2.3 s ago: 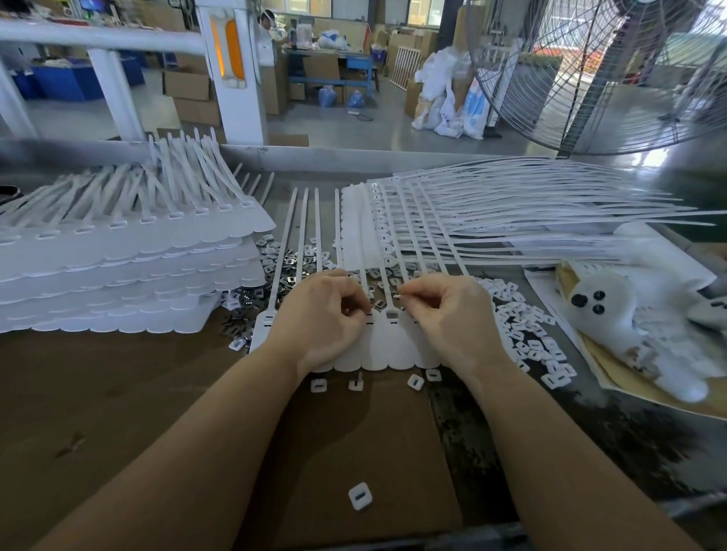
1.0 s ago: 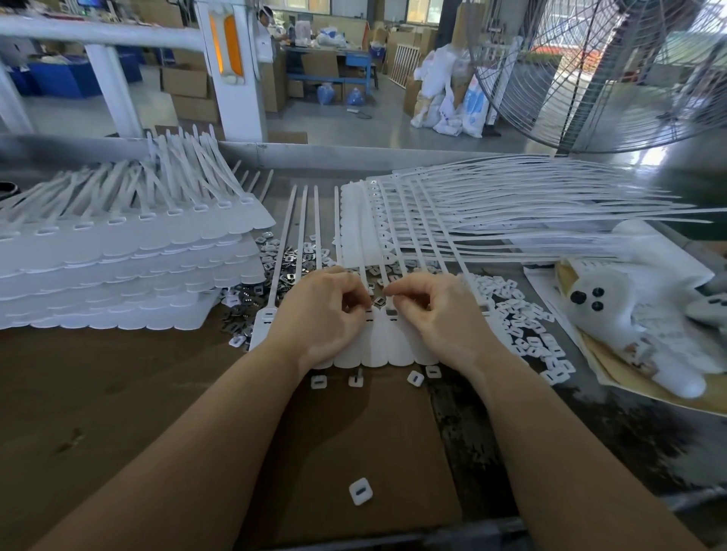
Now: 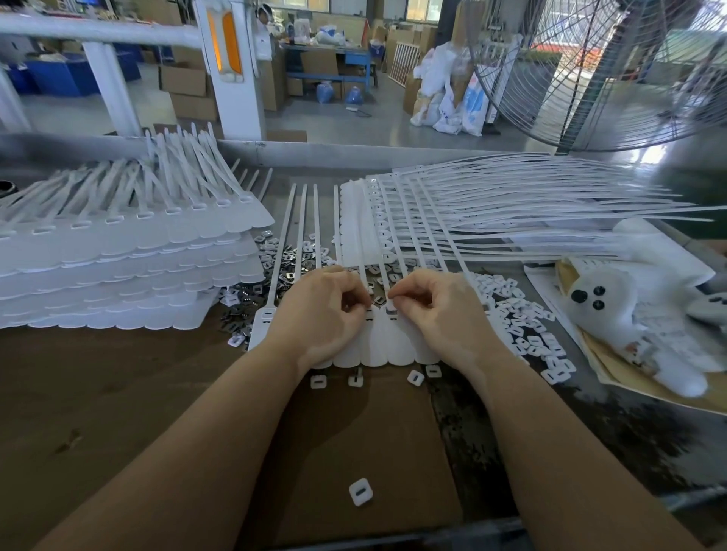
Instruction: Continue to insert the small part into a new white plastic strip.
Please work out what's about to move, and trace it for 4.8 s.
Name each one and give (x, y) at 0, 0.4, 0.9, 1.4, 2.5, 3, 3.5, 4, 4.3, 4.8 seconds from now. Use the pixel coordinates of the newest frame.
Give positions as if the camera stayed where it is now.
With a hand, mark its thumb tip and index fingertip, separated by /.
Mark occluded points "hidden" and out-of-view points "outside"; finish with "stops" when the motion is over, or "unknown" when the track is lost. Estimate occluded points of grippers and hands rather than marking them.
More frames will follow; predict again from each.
white plastic strip of seal ties: (377, 328) (377, 329) (377, 328) (378, 328) (376, 329) (377, 328) (377, 329) (378, 329) (377, 329) (326, 310)
left hand: (361, 302)/(373, 303) (362, 300)/(373, 303) (362, 300)/(372, 304) (362, 300)/(372, 303) (361, 299)/(372, 302) (362, 300)/(373, 302) (363, 299)/(375, 302) (363, 300)/(374, 303) (362, 300)/(373, 302) (424, 366)/(431, 354)
right hand: (393, 295)/(382, 292) (389, 297)/(382, 297) (392, 292)/(388, 296) (386, 298)/(382, 298) (380, 296)/(377, 297) (388, 298)/(390, 288) (388, 302)/(389, 290) (381, 309)/(386, 296) (381, 307)/(385, 298) (390, 302)/(386, 294)

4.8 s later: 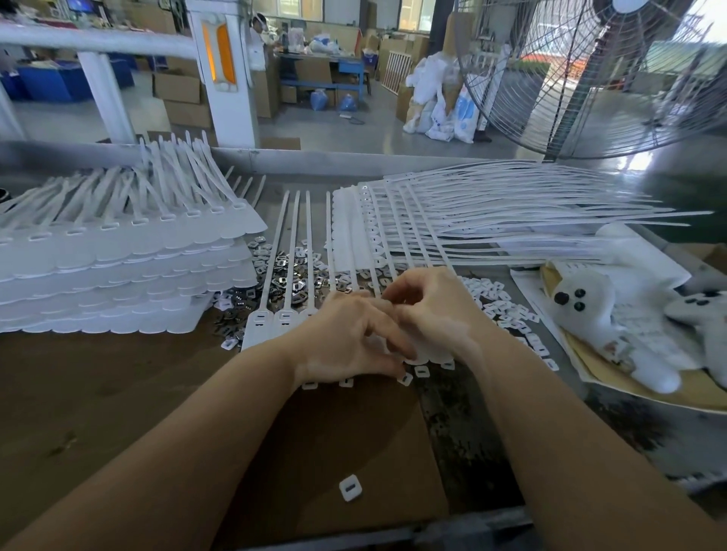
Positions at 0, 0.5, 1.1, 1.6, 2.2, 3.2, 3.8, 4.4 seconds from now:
white plastic strip of seal ties: (318, 314) (316, 315) (378, 331) (385, 333) stops
small white slotted cap: (406, 378) (409, 362) hidden hidden hidden hidden hidden hidden
left hand: (413, 366)/(420, 355) (417, 364)/(416, 361) (391, 293)/(394, 280) (389, 304)/(392, 304) (387, 305)/(390, 305) (387, 305)/(390, 304) (386, 301)/(403, 294) (387, 304)/(402, 305)
right hand: (380, 305)/(376, 298) (391, 298)/(382, 293) (400, 289)/(396, 277) (403, 294)/(403, 297) (404, 306)/(414, 302) (402, 305)/(404, 302) (401, 307)/(400, 303) (402, 309)/(398, 304)

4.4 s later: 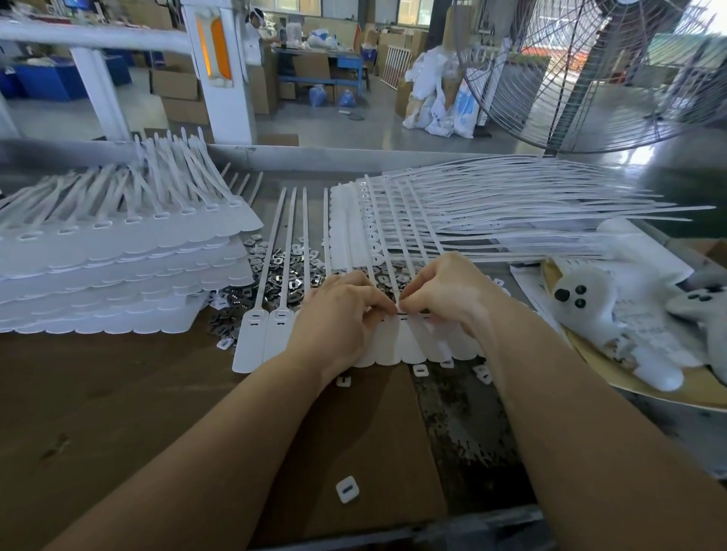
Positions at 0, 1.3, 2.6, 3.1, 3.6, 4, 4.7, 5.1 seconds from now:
white plastic strip of seal ties: (382, 333) (380, 333) (382, 332) (382, 332) (380, 332) (381, 331) (332, 317) (395, 335)
small white slotted cap: (420, 369) (420, 369) (420, 369) (420, 369) (420, 369) (420, 369) (430, 368) (412, 297)
left hand: (385, 302)/(400, 303) (384, 300)/(397, 301) (382, 301)/(398, 303) (384, 301)/(399, 303) (383, 300)/(397, 303) (385, 301)/(398, 304) (437, 368)/(443, 362) (413, 294)/(414, 312)
right hand: (400, 307)/(395, 302) (400, 302)/(400, 296) (412, 283)/(394, 282) (398, 295)/(394, 295) (392, 301)/(388, 303) (390, 308)/(395, 300) (416, 295)/(412, 290) (419, 292)/(409, 288)

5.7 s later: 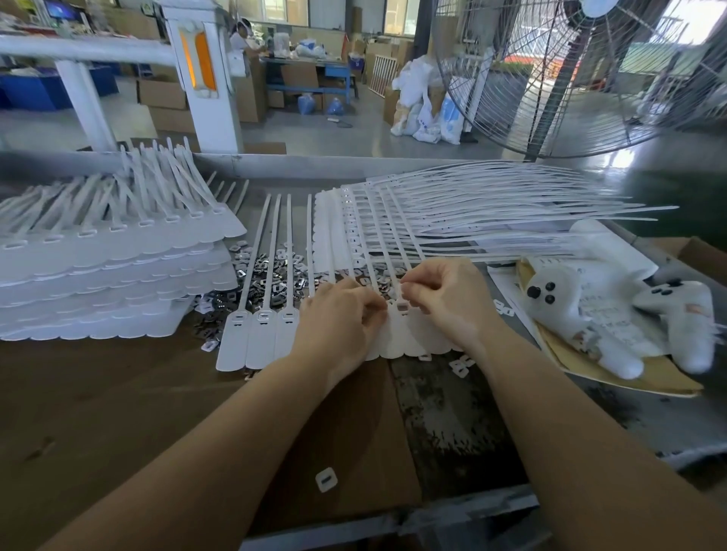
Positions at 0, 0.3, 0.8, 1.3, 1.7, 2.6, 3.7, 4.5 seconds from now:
left hand: (384, 300)/(389, 299) (383, 306)/(386, 300) (384, 307)/(387, 299) (384, 306)/(386, 299) (385, 306)/(387, 300) (390, 305)/(397, 303) (385, 285)/(393, 291) (386, 296)/(395, 290)
right hand: (401, 284)/(395, 282) (401, 293)/(396, 291) (398, 296)/(397, 299) (395, 299)/(393, 300) (397, 297)/(392, 299) (399, 287)/(400, 288) (408, 286)/(392, 281) (411, 286)/(400, 284)

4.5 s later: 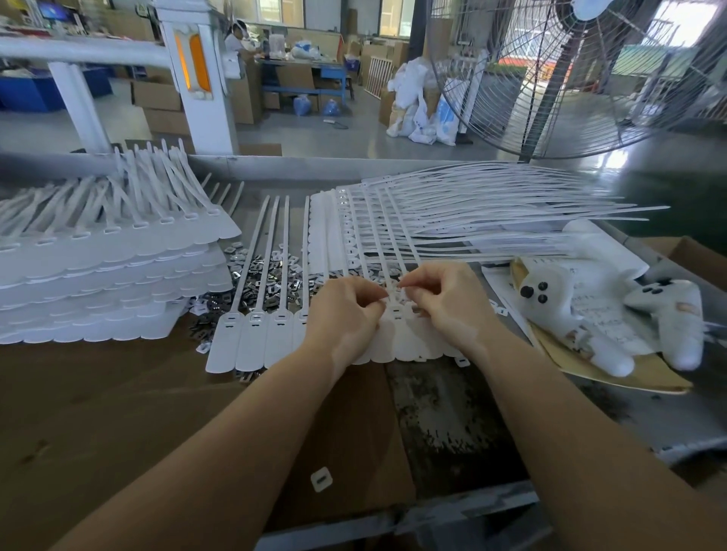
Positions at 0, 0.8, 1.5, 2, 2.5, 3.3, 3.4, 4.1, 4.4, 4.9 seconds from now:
white plastic strip of seal ties: (381, 334) (373, 334) (373, 334) (374, 335) (376, 335) (377, 335) (377, 335) (377, 335) (381, 347) (365, 333)
left hand: (381, 296)/(391, 291) (374, 301)/(386, 298) (375, 307)/(385, 300) (385, 300)/(389, 298) (377, 304)/(387, 299) (373, 309)/(385, 302) (374, 310)/(384, 302) (372, 310)/(388, 305) (391, 320)/(392, 314) (368, 285)/(371, 301)
right hand: (406, 286)/(395, 284) (397, 307)/(385, 299) (390, 299)/(381, 290) (388, 303)/(378, 296) (401, 293)/(395, 290) (416, 295)/(410, 300) (416, 297)/(410, 302) (408, 306)/(414, 299) (415, 298)/(407, 296) (381, 298)/(363, 289)

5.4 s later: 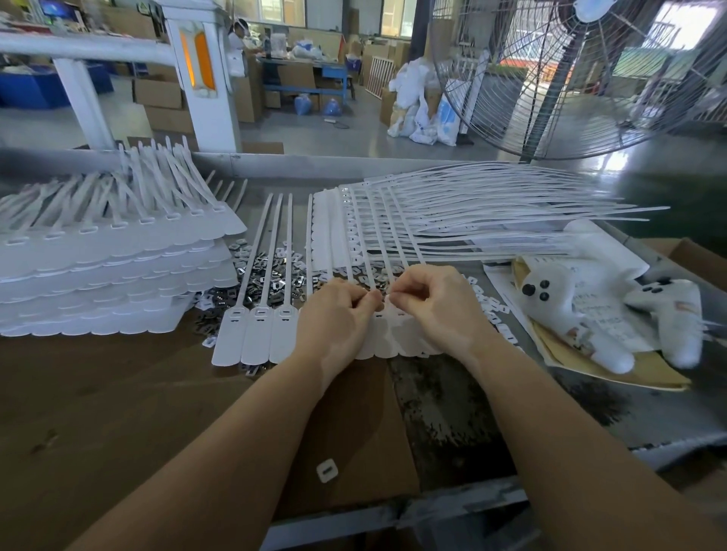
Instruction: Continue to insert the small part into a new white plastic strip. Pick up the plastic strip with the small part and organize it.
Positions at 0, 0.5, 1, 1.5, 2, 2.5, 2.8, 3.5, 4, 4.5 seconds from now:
white plastic strip of seal ties: (375, 329) (382, 316) (383, 316) (382, 316) (383, 316) (380, 319) (380, 320) (391, 306) (357, 280) (344, 257)
left hand: (375, 283)/(381, 300) (402, 316)/(393, 294) (403, 315)/(392, 292) (403, 315)/(393, 291) (403, 316)/(392, 293) (413, 336)/(393, 292) (417, 352)/(400, 294) (404, 324)/(396, 262) (377, 304)/(355, 257) (366, 278)/(338, 252)
right hand: (387, 295)/(386, 297) (436, 290)/(435, 291) (443, 292)/(437, 296) (441, 303)/(437, 299) (444, 294)/(445, 294) (437, 284)/(437, 284) (432, 284)/(433, 278) (443, 271)/(442, 257) (436, 280)/(438, 263) (427, 278)/(435, 264)

